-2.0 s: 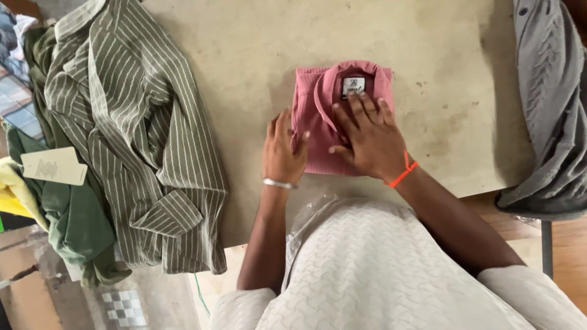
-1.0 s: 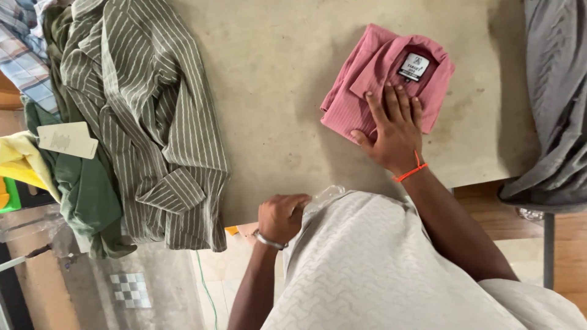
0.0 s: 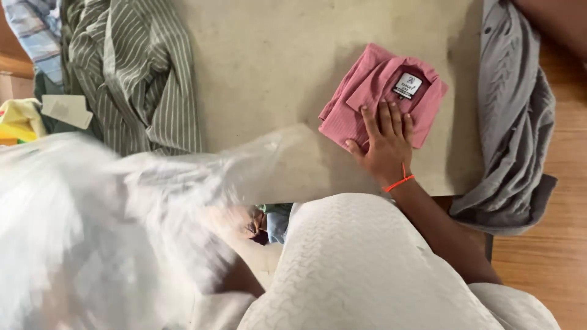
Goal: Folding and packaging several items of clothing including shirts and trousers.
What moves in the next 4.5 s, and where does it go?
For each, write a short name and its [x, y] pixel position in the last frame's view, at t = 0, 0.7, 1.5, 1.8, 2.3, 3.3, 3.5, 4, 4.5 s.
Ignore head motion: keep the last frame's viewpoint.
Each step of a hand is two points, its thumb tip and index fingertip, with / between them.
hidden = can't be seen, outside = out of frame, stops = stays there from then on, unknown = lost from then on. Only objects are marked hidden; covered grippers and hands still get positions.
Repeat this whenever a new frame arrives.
folded pink shirt: [383, 99] [390, 105] [419, 96] [426, 96] [422, 101] [382, 120] [372, 130] [364, 133] [352, 129]
clear plastic bag: [128, 211] [253, 129] [268, 126] [273, 125] [273, 125] [275, 121] [274, 122] [272, 118] [276, 110]
left hand: [197, 171]/[185, 169] [182, 183]/[159, 177] [298, 164]/[291, 119] [314, 163]/[304, 121] [310, 146]/[312, 125] [313, 148]/[318, 127] [313, 150]/[317, 130] [330, 150]/[334, 128] [349, 158]/[350, 128]
right hand: [348, 140]/[366, 104] [352, 151]/[375, 109] [411, 134]/[427, 113] [413, 129]/[432, 110] [392, 140]/[399, 113] [411, 112]/[453, 80] [402, 130]/[403, 119] [386, 128]/[387, 114] [368, 124]/[366, 109]

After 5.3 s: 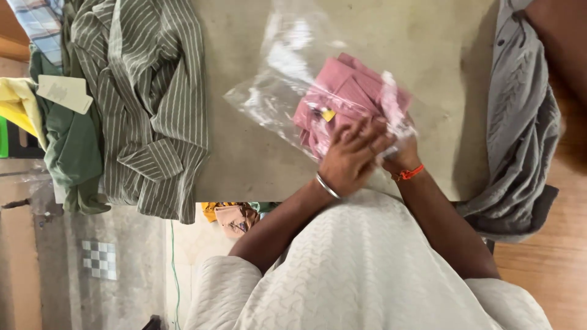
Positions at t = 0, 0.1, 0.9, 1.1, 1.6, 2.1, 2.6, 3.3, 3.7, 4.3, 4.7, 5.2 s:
folded pink shirt: [350, 105] [357, 102] [347, 75] [345, 75] [348, 86] [344, 92] [352, 120] [386, 93] [373, 132] [364, 108] [361, 95] [364, 61]
clear plastic bag: [316, 92] [339, 95] [349, 83] [358, 76] [359, 90] [357, 93] [359, 100] [401, 75] [388, 88] [364, 80] [363, 67] [365, 46]
left hand: [378, 158]/[390, 135] [387, 174]/[403, 147] [349, 129]/[330, 92] [377, 149]/[361, 110] [350, 165]/[333, 122] [330, 157]/[326, 130] [312, 145]/[305, 127] [287, 129]/[286, 116] [270, 130]/[268, 122] [355, 142]/[340, 110] [351, 133]/[334, 100] [358, 106]/[341, 73]
right hand: [382, 117]/[375, 102] [379, 113]/[376, 96] [420, 167]/[410, 167] [431, 157]/[426, 147] [410, 164]/[426, 143] [405, 148]/[446, 122] [408, 130]/[435, 110] [475, 154]/[502, 139] [460, 152]/[478, 137] [364, 150]/[383, 120] [361, 139]/[379, 110] [367, 109]/[388, 78]

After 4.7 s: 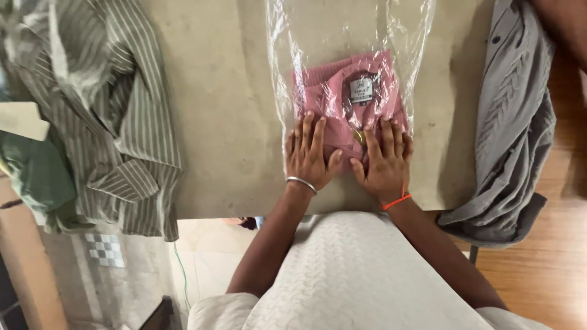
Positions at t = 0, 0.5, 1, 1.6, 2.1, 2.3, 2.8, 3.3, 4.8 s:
folded pink shirt: [349, 110] [349, 71] [370, 105] [387, 136] [373, 132] [363, 136] [357, 140] [348, 127] [294, 198]
clear plastic bag: [349, 82] [351, 59] [373, 86] [396, 103] [391, 100] [392, 104] [387, 112] [384, 111] [313, 176]
left hand: [340, 151]/[321, 117] [346, 121]/[326, 86] [349, 146]/[337, 110] [328, 188]/[331, 196] [338, 187]/[343, 198] [339, 186]/[334, 191] [315, 180]/[299, 184] [287, 155]/[265, 138] [262, 229]/[257, 218]
right hand: [351, 158]/[369, 126] [356, 124]/[378, 90] [369, 169]/[391, 134] [427, 187]/[439, 169] [415, 188]/[408, 176] [399, 207]/[390, 194] [511, 196]/[505, 195] [516, 197]/[511, 194] [512, 188]/[506, 183]

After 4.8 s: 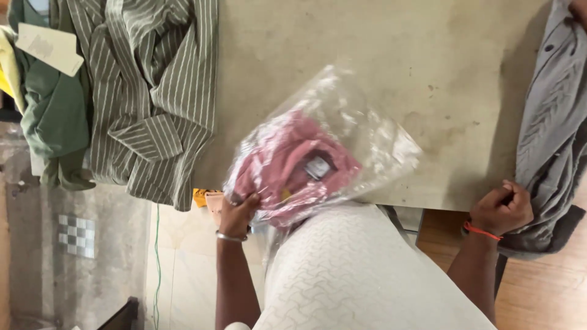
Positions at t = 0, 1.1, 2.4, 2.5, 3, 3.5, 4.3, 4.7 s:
folded pink shirt: [295, 169] [249, 219] [259, 215] [262, 209] [264, 199] [263, 202] hidden hidden
clear plastic bag: [316, 151] [241, 210] [253, 215] [254, 213] [266, 199] hidden hidden hidden
left hand: [257, 196]/[254, 184] [248, 237]/[253, 233] [251, 234]/[247, 232] [254, 230]/[251, 225] [287, 211]/[277, 202] [337, 218]/[324, 217] [343, 211]/[323, 216] [281, 156]/[272, 128]
right hand: [510, 189]/[504, 184] [505, 181]/[497, 177] [507, 183]/[499, 178] [507, 183]/[499, 178] [507, 187]/[500, 182] [508, 189]/[500, 183] [507, 189]/[501, 185] [501, 198]/[493, 194]

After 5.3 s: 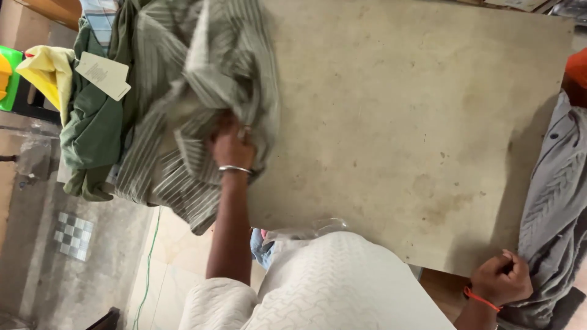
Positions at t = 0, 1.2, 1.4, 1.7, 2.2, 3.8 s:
green striped shirt: [197, 115] [334, 149] [342, 153] [346, 155] [360, 168] [333, 167]
left hand: [247, 130]/[241, 121] [287, 177]/[281, 160] [311, 190]/[289, 156] [297, 191]/[303, 178] [325, 300]/[337, 283] [358, 287]/[401, 264]
right hand: [509, 263]/[501, 258] [520, 269]/[512, 265] [521, 269]/[512, 266] [519, 270]/[513, 265] [518, 268]/[511, 264] [422, 202]/[423, 195]

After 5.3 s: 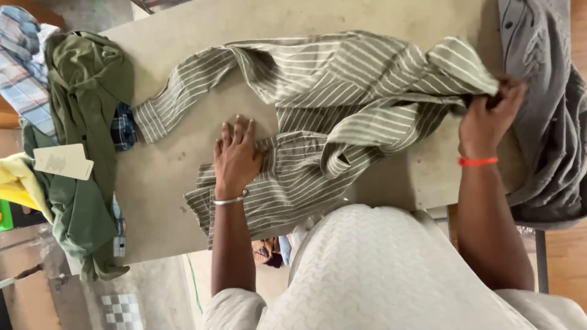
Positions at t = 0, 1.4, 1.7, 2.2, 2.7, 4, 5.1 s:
green striped shirt: [321, 115] [72, 148] [97, 124] [95, 132] stops
grey cable-pattern shirt: [546, 115] [527, 100] [472, 95] [356, 131] [301, 148] [312, 94] [345, 117]
left hand: [264, 149]/[251, 120] [27, 163]/outside [117, 149]/[80, 141] [301, 149]/[279, 109] [176, 159]/[170, 155] [181, 169]/[132, 148] [312, 177]/[304, 174]
right hand: [487, 96]/[499, 80] [500, 100]/[540, 82] [417, 134]/[424, 113] [351, 158]/[351, 138] [414, 119]/[441, 85] unknown

